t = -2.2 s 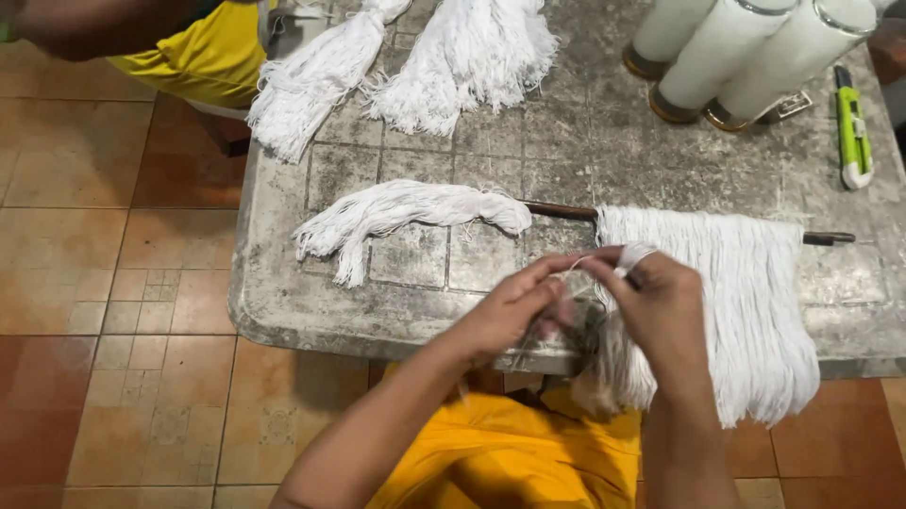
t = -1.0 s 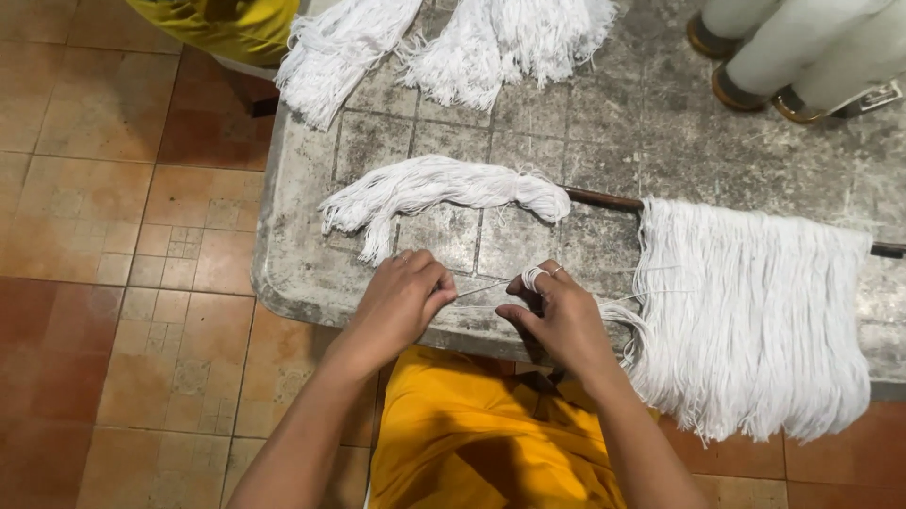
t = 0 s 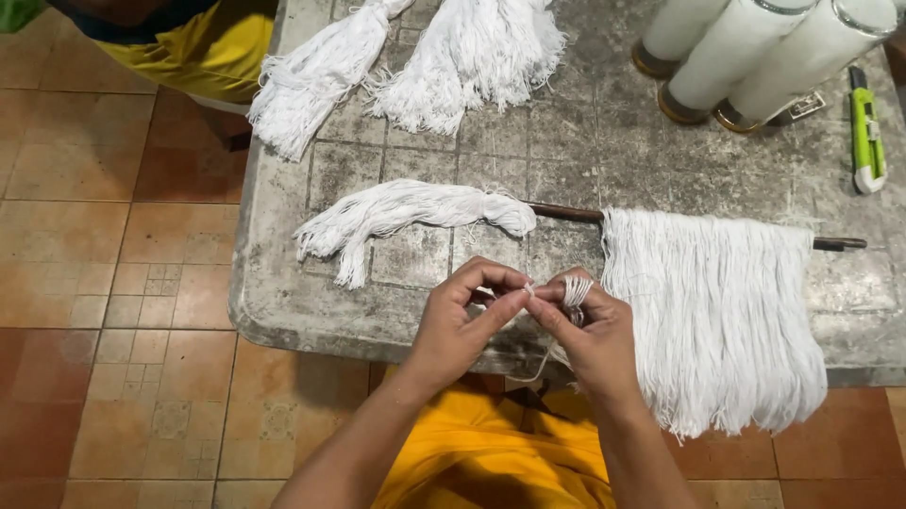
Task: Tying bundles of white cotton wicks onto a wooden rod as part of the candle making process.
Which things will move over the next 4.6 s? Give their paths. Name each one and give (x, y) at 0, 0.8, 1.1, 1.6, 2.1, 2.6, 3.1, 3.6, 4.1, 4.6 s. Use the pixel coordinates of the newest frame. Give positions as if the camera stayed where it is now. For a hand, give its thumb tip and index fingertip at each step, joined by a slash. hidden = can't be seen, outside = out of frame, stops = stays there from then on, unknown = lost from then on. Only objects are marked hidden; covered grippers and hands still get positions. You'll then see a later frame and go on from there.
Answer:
small bunch of white cotton wicks: (575, 300) (649, 283) (576, 269) (578, 339) (598, 348) (592, 344) (579, 339) (578, 335) (581, 329) (577, 315)
single white cotton wick: (528, 290) (518, 254) (529, 271) (520, 287) (513, 299) (567, 285) (561, 275) (543, 284) (556, 281) (553, 285)
left hand: (527, 298)/(526, 282) (491, 264)/(497, 258) (524, 281)/(527, 272) (553, 294)/(550, 284) (553, 280)/(561, 272) (570, 281)/(563, 282) (557, 273)/(557, 276) (525, 266)/(532, 270) (557, 289)/(553, 294) (551, 274)/(557, 267)
right hand: (523, 304)/(530, 293) (613, 269)/(610, 272) (535, 283)/(539, 275) (536, 298)/(534, 279) (561, 290)/(568, 280) (563, 278)/(573, 271) (569, 279)/(565, 284) (573, 285)/(567, 290) (557, 289)/(545, 284) (572, 287)/(550, 283)

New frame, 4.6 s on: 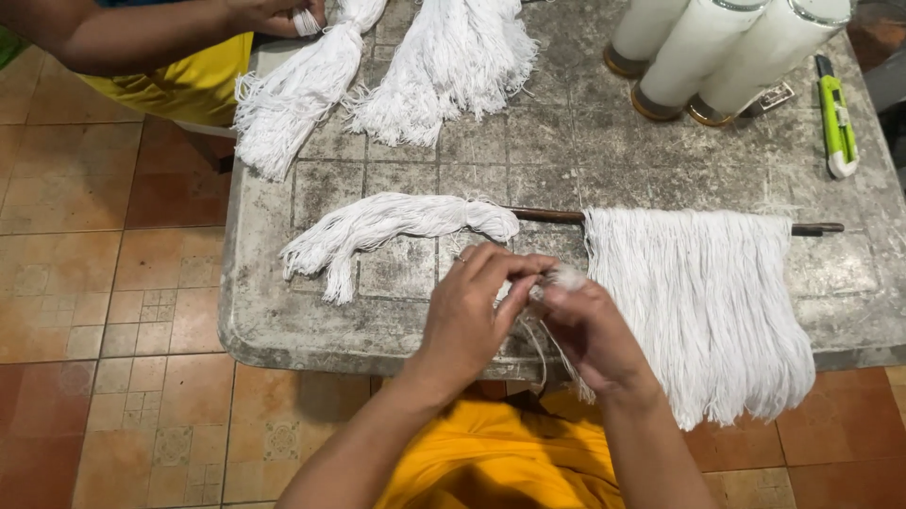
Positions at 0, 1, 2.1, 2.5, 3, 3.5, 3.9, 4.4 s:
small bunch of white cotton wicks: (555, 318) (575, 298) (536, 223) (558, 219) (527, 226) (530, 224) (525, 225) (590, 386)
left hand: (527, 280)/(532, 272) (536, 308)/(538, 337) (455, 240)/(466, 233) (470, 237)/(476, 229) (480, 232)/(476, 228) (482, 234)/(476, 230) (480, 239)/(475, 234) (459, 235)/(477, 218)
right hand: (548, 291)/(528, 288) (670, 258)/(650, 255) (506, 236)/(511, 228) (539, 209)/(537, 243) (494, 234)/(490, 219) (496, 239)/(495, 222) (487, 236)/(490, 228) (590, 400)/(581, 397)

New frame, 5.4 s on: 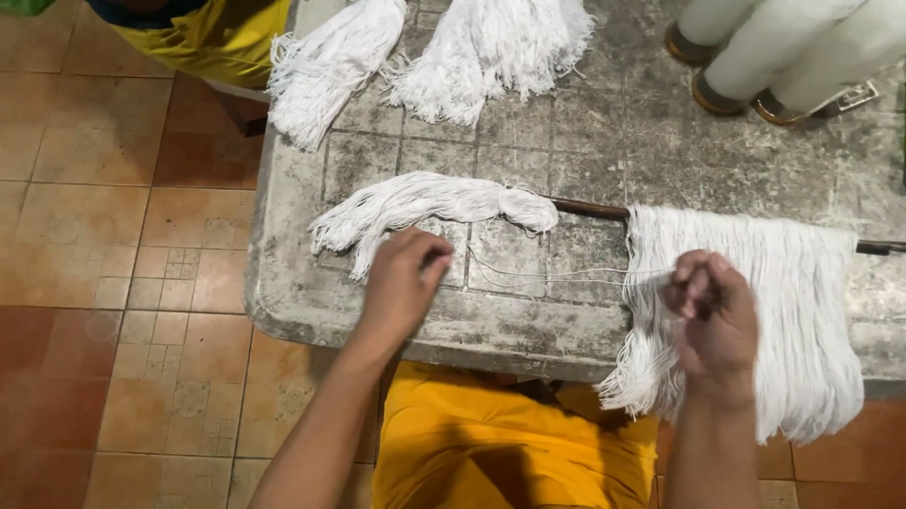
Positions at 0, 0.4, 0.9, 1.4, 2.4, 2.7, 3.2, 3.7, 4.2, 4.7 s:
small bunch of white cotton wicks: (665, 332) (569, 275) (584, 290) (578, 298) (625, 324) (675, 337) (684, 341) (657, 347) (574, 278) (570, 358)
single white cotton wick: (566, 276) (505, 292) (531, 281) (539, 290) (579, 284) (579, 260) (592, 281) (565, 262) (519, 274) (499, 306)
left hand: (447, 263)/(454, 250) (489, 275)/(480, 276) (524, 294)/(521, 279) (533, 281)/(537, 282) (529, 306)/(541, 311) (461, 264)/(463, 264) (477, 311)/(486, 294) (454, 253)/(457, 253) (518, 266)/(517, 267) (520, 295)/(521, 295)
right hand: (713, 260)/(698, 293) (510, 297)/(506, 277) (536, 306)/(531, 303) (543, 308)/(542, 315) (620, 267)/(626, 268) (701, 260)/(711, 260) (719, 254)/(730, 264) (653, 276)/(665, 278) (508, 303)/(517, 303) (518, 321)/(521, 307)

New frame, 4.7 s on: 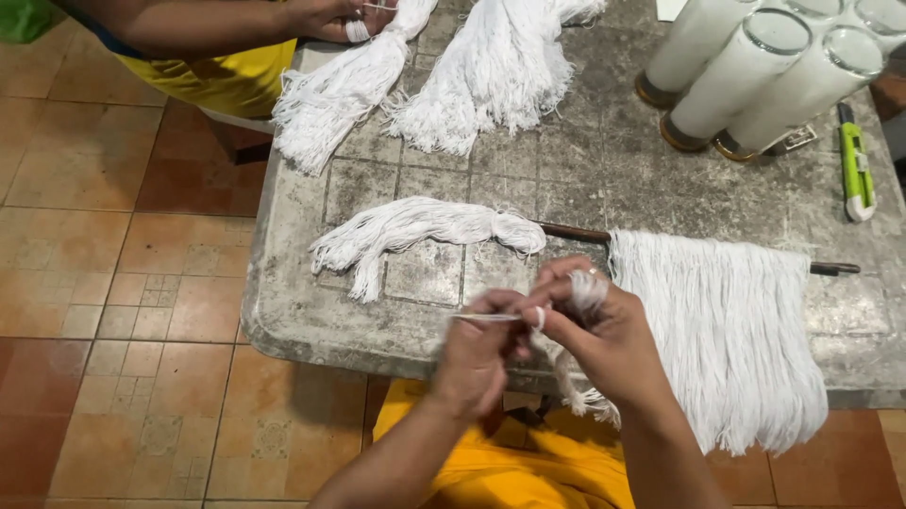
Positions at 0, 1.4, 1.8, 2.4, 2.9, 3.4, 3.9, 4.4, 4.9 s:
small bunch of white cotton wicks: (566, 361) (590, 353) (584, 352) (582, 349) (587, 344) (594, 343) (593, 338) (590, 306) (589, 326)
single white cotton wick: (498, 317) (569, 305) (568, 304) (560, 303) (553, 290) (562, 294) (551, 298) (550, 295) (540, 299)
left hand: (516, 307)/(517, 308) (575, 311)/(568, 307) (574, 308)/(572, 292) (552, 293)/(552, 294) (535, 286)/(530, 277) (539, 279)/(542, 271) (539, 291)/(540, 296) (552, 300)/(552, 298) (549, 303)/(541, 301)
right hand: (518, 328)/(520, 315) (576, 311)/(576, 315) (579, 306)/(577, 316) (574, 296)/(565, 309) (582, 302)/(573, 304) (574, 291)/(567, 294) (579, 302)/(566, 292) (548, 306)/(553, 291) (562, 307)/(559, 304)

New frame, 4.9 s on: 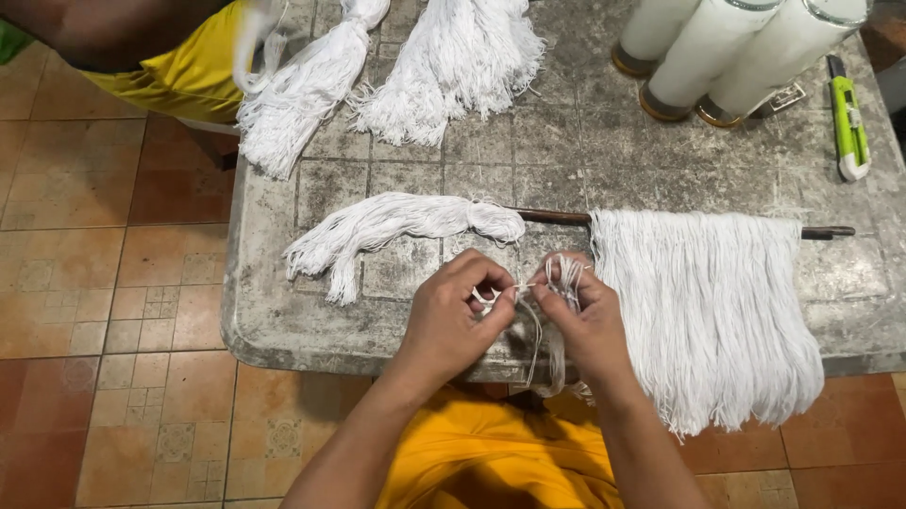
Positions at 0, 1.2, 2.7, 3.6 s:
small bunch of white cotton wicks: (558, 318) (561, 312) (545, 240) (578, 311)
left hand: (513, 298)/(506, 296) (541, 307)/(536, 297) (463, 232)/(471, 224) (520, 260)/(548, 259)
right hand: (532, 299)/(529, 295) (596, 259)/(553, 234) (508, 253)/(523, 259) (546, 283)/(546, 286)

